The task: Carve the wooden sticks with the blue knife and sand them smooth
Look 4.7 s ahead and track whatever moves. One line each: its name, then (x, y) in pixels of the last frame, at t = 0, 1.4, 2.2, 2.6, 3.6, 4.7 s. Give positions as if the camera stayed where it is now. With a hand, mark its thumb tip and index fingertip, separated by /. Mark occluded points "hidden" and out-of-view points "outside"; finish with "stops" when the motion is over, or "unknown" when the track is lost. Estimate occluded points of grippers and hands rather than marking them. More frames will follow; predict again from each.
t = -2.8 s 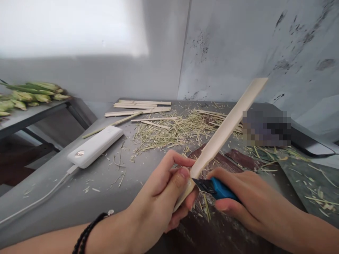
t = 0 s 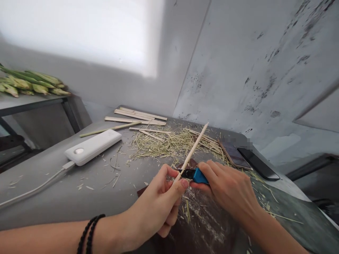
flat bamboo stick: (188, 159) (195, 171) (192, 169) (193, 171) (190, 171) (201, 180)
blue utility knife: (199, 176) (207, 185) (209, 191) (207, 187) (209, 187) (230, 162)
left hand: (189, 175)/(178, 182) (185, 180)/(192, 195) (185, 181)/(186, 190) (184, 183)/(189, 194) (181, 181)/(186, 190) (189, 188)/(192, 200)
right hand: (195, 180)/(202, 174) (193, 190)/(200, 184) (197, 201)/(204, 192) (196, 194)/(201, 186) (198, 195)/(202, 186) (213, 169)/(218, 167)

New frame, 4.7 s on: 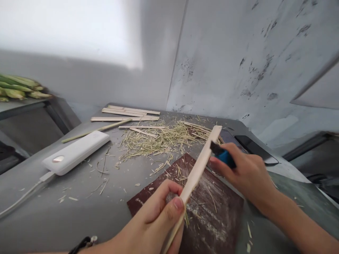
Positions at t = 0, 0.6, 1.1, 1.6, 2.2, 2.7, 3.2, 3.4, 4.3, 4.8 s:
flat bamboo stick: (193, 179) (185, 167) (196, 155) (190, 159) (192, 158) (199, 157) (208, 156) (212, 153) (216, 157) (214, 155)
blue utility knife: (225, 156) (206, 181) (228, 171) (221, 168) (203, 169) (204, 169) (206, 174) (203, 178) (200, 189) (211, 189)
left hand: (180, 190)/(185, 202) (174, 182)/(179, 191) (199, 191)/(187, 193) (207, 151)/(198, 153) (205, 159)/(204, 160) (215, 160)/(210, 161) (226, 163)/(214, 167) (230, 167)/(218, 168) (239, 166)/(230, 165) (239, 174)/(225, 162)
right hand: (207, 165)/(212, 161) (202, 180)/(196, 182) (201, 171)/(201, 168) (205, 164)/(202, 169) (204, 175)/(212, 184) (206, 173)/(216, 186) (209, 177)/(219, 189) (209, 182)/(210, 188) (206, 192)/(207, 192) (214, 192)/(230, 203)

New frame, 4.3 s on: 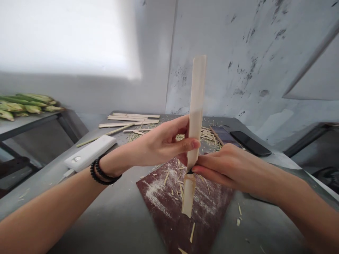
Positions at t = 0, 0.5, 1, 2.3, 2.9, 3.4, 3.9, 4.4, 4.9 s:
blue utility knife: (192, 171) (200, 171) (199, 167) (193, 179) (193, 173) stops
left hand: (207, 143)/(204, 144) (207, 148)/(201, 144) (205, 147)/(201, 142) (207, 147)/(203, 142) (205, 147)/(200, 141) (205, 148)/(203, 142) (205, 147)/(203, 143) (205, 144)/(197, 142) (201, 143)/(194, 143)
right hand: (195, 171)/(198, 174) (201, 171)/(216, 181) (201, 168)/(210, 177) (196, 177)/(210, 184) (197, 172)/(209, 178) (196, 173)/(201, 175) (197, 170)/(206, 176) (197, 169)/(204, 176) (194, 172)/(200, 178)

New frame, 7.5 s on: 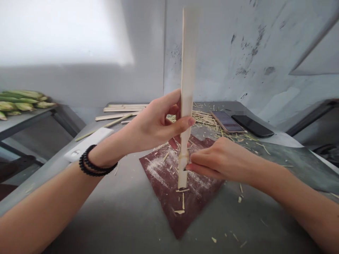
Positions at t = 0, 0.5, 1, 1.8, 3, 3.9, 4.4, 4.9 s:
blue utility knife: (186, 169) (189, 161) (188, 159) (189, 159) (188, 158) (187, 158) (186, 164) (186, 168)
left hand: (200, 122)/(195, 119) (200, 124)/(194, 120) (200, 124)/(194, 121) (200, 125)/(195, 121) (195, 123)/(187, 120) (195, 123)/(186, 119) (193, 122)/(185, 119) (191, 120)/(184, 119)
right hand: (192, 164)/(209, 167) (194, 159)/(212, 163) (193, 159)/(210, 162) (193, 161)/(208, 163) (192, 159)/(207, 162) (191, 158)/(206, 162) (188, 165)/(202, 167) (190, 165)/(204, 167)

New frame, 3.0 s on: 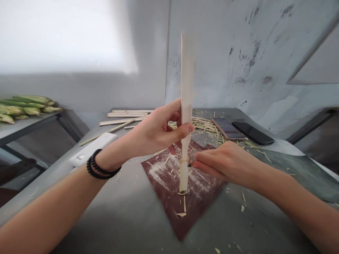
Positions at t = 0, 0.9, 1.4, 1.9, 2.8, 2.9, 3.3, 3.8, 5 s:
flat bamboo stick: (186, 120) (186, 121) (186, 119) (184, 119) (183, 119) (180, 119) (181, 117) (178, 129) (176, 144)
blue utility knife: (190, 165) (190, 165) (188, 171) (188, 175) (187, 174) (186, 176) (185, 181) (186, 175) (202, 144)
left hand: (198, 132)/(190, 129) (197, 132)/(189, 128) (196, 131)/(188, 128) (194, 129)/(188, 128) (192, 127)/(185, 127) (191, 127)/(185, 126) (189, 126)/(184, 125) (188, 122)/(182, 124) (190, 134)/(185, 131)
right hand: (195, 166)/(209, 169) (194, 165)/(208, 169) (190, 173)/(204, 175) (192, 172)/(206, 174) (190, 172)/(204, 173) (190, 173)/(204, 174) (190, 174)/(202, 175) (188, 173)/(201, 174) (203, 145)/(203, 148)

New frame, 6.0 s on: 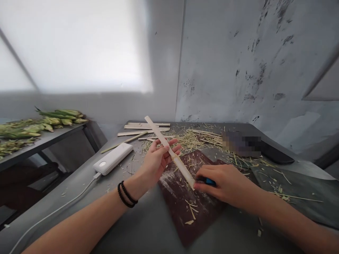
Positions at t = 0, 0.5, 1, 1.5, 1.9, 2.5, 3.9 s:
flat bamboo stick: (168, 150) (167, 151) (169, 152) (163, 158) (169, 171) (190, 171) (160, 152)
blue utility knife: (208, 181) (211, 182) (215, 183) (225, 159) (225, 156) (237, 151) (224, 164)
dark red sandpaper sheet: (193, 189) (193, 189) (186, 188) (187, 183) stops
left hand: (171, 146)/(167, 142) (171, 148)/(165, 144) (168, 143)/(166, 145) (170, 141)/(173, 143) (183, 158)/(189, 157) (186, 163)/(194, 178) (177, 149)/(188, 153)
right hand: (194, 185)/(199, 185) (197, 185)/(202, 185) (201, 186)/(206, 190) (216, 148)/(210, 149) (214, 148)/(210, 143) (223, 138)/(224, 139) (206, 153)/(204, 152)

